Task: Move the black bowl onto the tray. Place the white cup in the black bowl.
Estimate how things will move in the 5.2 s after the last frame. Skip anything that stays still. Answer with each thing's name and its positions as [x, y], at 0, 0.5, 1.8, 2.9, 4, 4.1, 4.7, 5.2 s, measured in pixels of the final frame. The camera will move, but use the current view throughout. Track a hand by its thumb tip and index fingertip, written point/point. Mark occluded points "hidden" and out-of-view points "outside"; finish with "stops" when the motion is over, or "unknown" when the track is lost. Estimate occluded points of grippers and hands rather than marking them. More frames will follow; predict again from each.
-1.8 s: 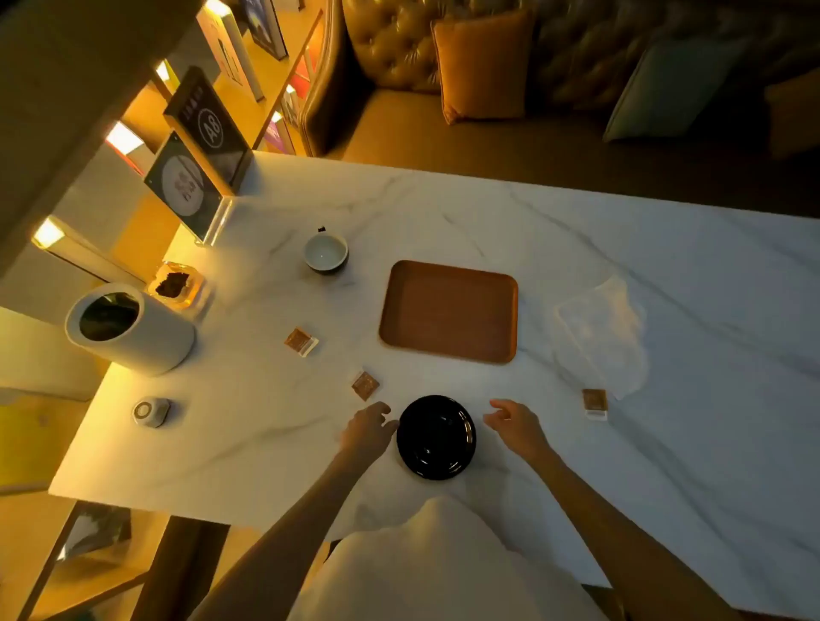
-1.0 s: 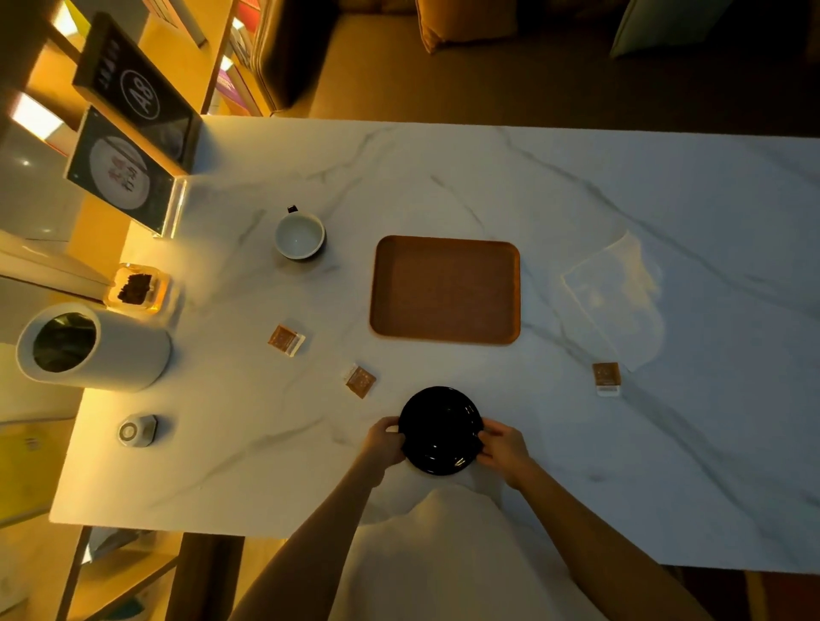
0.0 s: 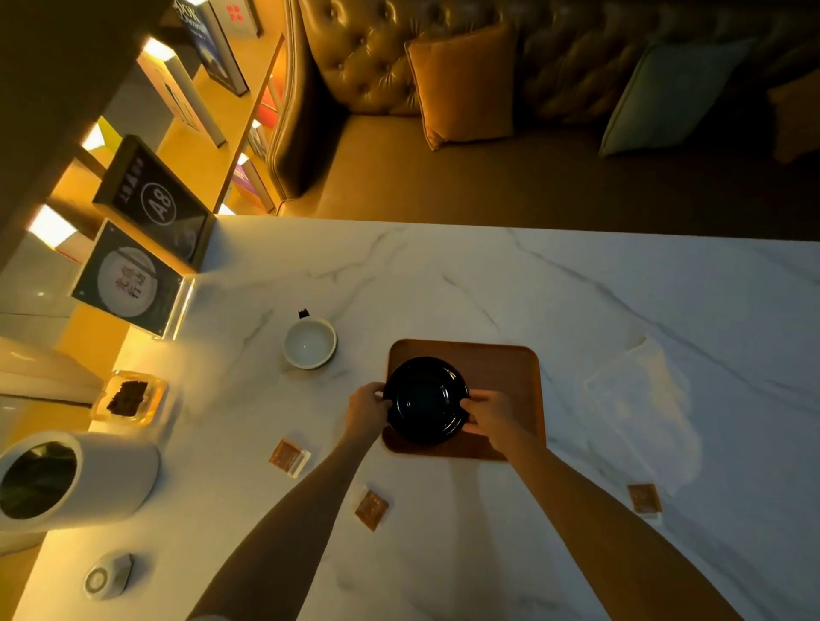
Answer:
white cup with black handle: [310, 343] [310, 343] [310, 343] [310, 343] [310, 343] [309, 342] [312, 344] [403, 352]
left hand: [386, 401]/[388, 389] [386, 390]/[389, 380] [383, 395]/[390, 386] [382, 395]/[389, 385] [273, 355]/[277, 365] [283, 349]/[283, 359] [304, 358]/[300, 344] [389, 362]/[383, 348]
right hand: [461, 406]/[463, 396] [457, 396]/[459, 386] [460, 392]/[465, 383] [460, 392]/[465, 383] [325, 333]/[329, 319] [323, 340]/[327, 316] [327, 346]/[319, 324] [416, 360]/[414, 331]

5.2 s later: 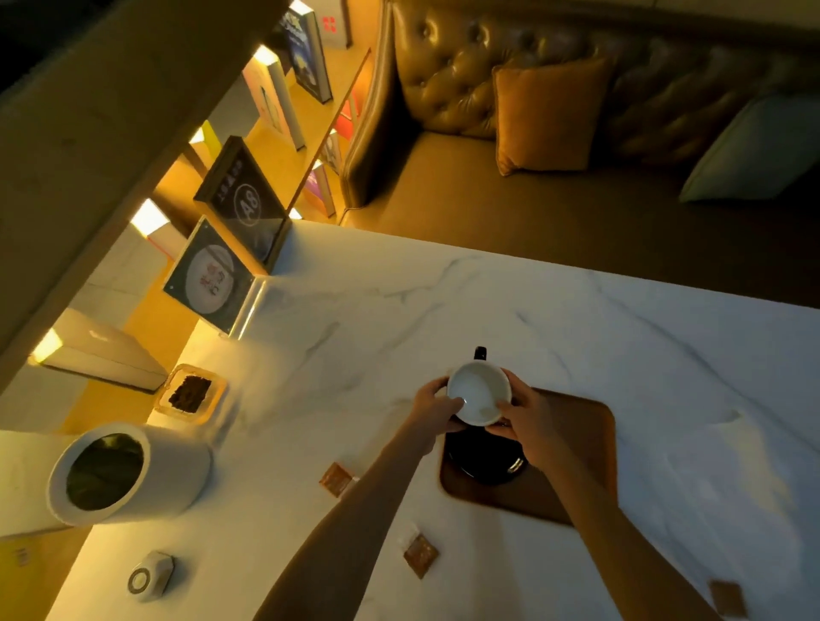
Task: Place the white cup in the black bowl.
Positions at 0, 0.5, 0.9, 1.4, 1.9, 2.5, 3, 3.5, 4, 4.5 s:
white cup with black handle: [478, 393] [498, 435] stops
left hand: [463, 402]/[454, 383] [485, 444]/[471, 425] [482, 452]/[469, 432] [481, 447]/[467, 430] [485, 448]/[467, 428] [479, 441]/[470, 426] [468, 434]/[466, 427] [468, 433]/[468, 428] [452, 443]/[450, 441] [449, 546]/[451, 541]
right hand: [492, 404]/[494, 373] [514, 445]/[519, 413] [510, 452]/[515, 422] [507, 450]/[514, 420] [510, 450]/[516, 421] [518, 442]/[516, 426] [519, 442]/[516, 427] [516, 441]/[514, 426] [548, 455]/[537, 451] [611, 607]/[601, 588]

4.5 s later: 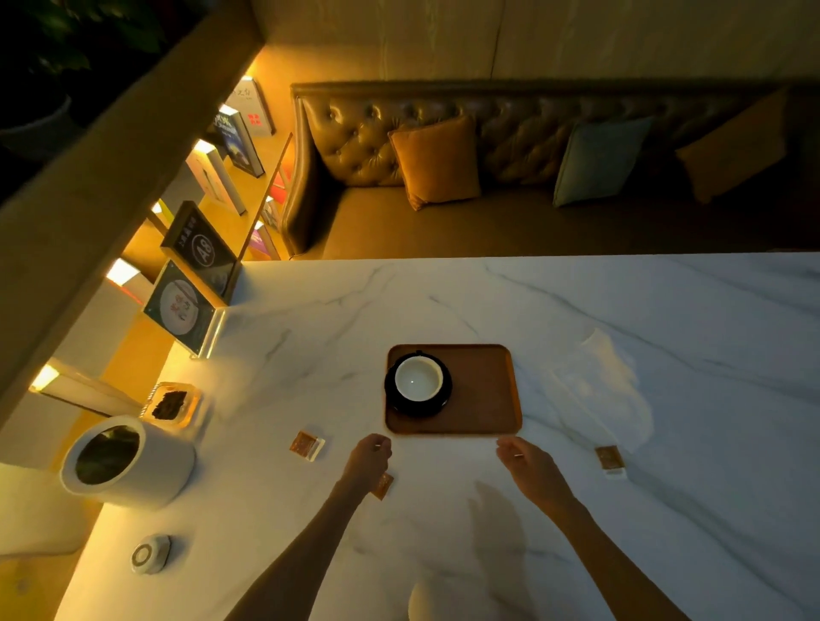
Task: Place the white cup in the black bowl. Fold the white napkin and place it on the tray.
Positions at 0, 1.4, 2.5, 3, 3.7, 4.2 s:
white napkin: [602, 389] [602, 389] [605, 364] [712, 165] [779, 225] [815, 287]
left hand: [387, 442]/[391, 445] [561, 395]/[557, 403] [566, 335]/[563, 333] [602, 96]/[592, 98] [635, 105]/[608, 99] [805, 204]/[818, 180]
right hand: [499, 448]/[498, 445] [644, 398]/[638, 399] [640, 318]/[644, 316] [775, 118]/[785, 102] outside outside/[817, 155]

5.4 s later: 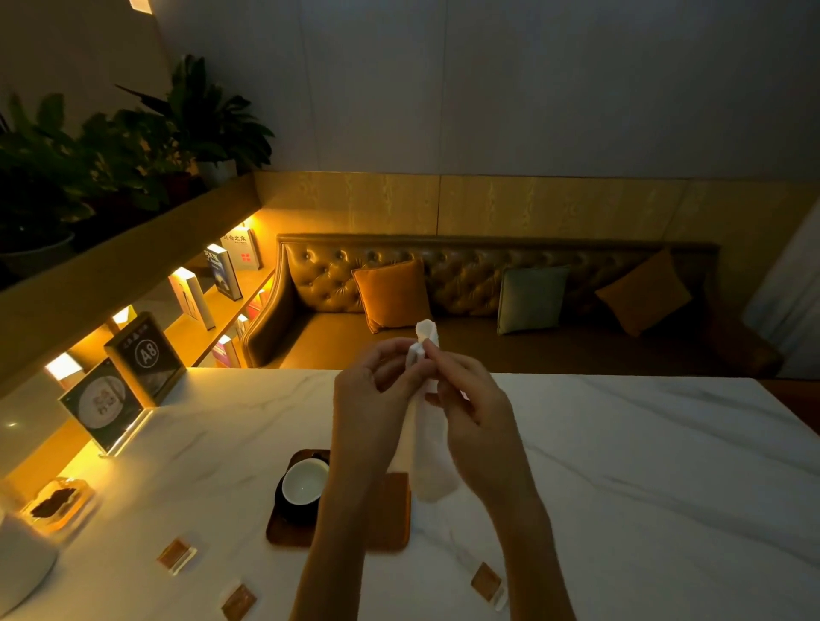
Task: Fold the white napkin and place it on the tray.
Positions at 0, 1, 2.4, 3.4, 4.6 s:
white napkin: [429, 435] [430, 405] [473, 285] [494, 300] [468, 390]
left hand: [428, 356]/[419, 334] [430, 314]/[430, 286] [395, 301]/[401, 284] [406, 279]/[409, 278] [443, 311]/[435, 306]
right hand: [437, 381]/[424, 341] [447, 316]/[438, 302] [547, 212]/[547, 204] [591, 232]/[594, 221] [456, 320]/[438, 306]

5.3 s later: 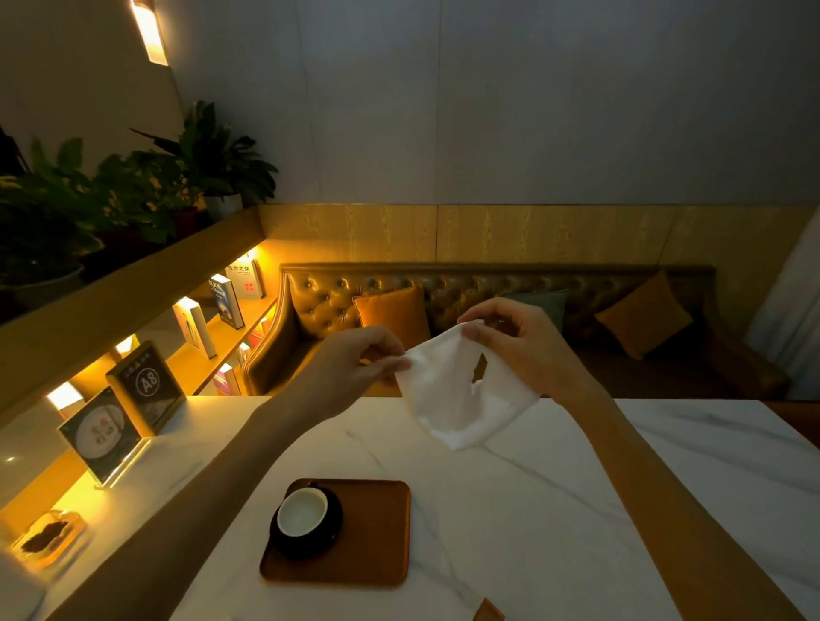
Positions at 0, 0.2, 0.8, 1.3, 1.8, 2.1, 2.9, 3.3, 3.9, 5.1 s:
white napkin: [461, 391] [465, 389] [446, 389] [448, 316] [441, 302] [443, 306] [447, 345] [435, 346] [432, 345] [421, 389]
left hand: [403, 361]/[409, 359] [398, 362]/[414, 361] [445, 325]/[451, 321] [354, 271]/[366, 281] [341, 264]/[344, 266] [339, 267]/[338, 267] [388, 291]/[382, 291] [425, 310]/[423, 307] [414, 329]/[422, 301] [383, 391]/[390, 359]
right hand: [467, 330]/[461, 316] [471, 325]/[464, 313] [440, 313]/[428, 300] [530, 281]/[548, 245] [533, 268]/[536, 241] [537, 272]/[535, 249] [492, 291]/[500, 274] [437, 314]/[446, 286] [444, 318]/[454, 280] [467, 388]/[464, 349]

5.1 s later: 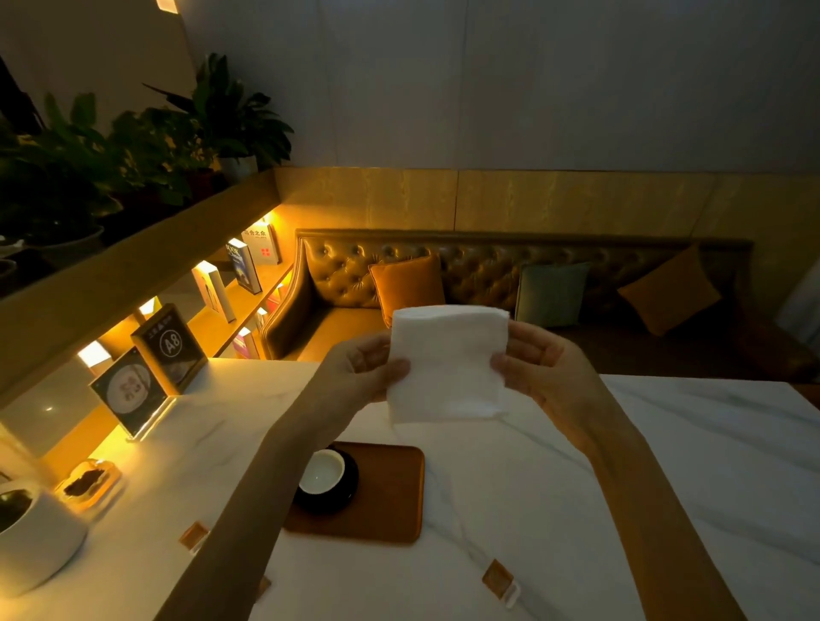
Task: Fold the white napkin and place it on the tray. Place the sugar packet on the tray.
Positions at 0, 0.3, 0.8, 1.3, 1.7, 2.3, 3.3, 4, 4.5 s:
white napkin: [447, 362] [438, 374] [389, 379] [350, 378] [372, 437] [388, 507] [386, 515] stops
left hand: [407, 364]/[416, 331] [361, 363]/[406, 363] [332, 389]/[351, 370] [314, 368]/[319, 354] [345, 418]/[353, 422] [362, 489]/[363, 494] [376, 550]/[370, 504] [299, 548]/[305, 529] [158, 546]/[165, 547]
right hand: [495, 364]/[492, 323] [487, 351]/[481, 346] [441, 387]/[420, 357] [378, 379]/[376, 363] [395, 430]/[391, 438] [408, 506]/[412, 516] [392, 537]/[405, 509] [351, 526]/[350, 520] [221, 517]/[223, 525]

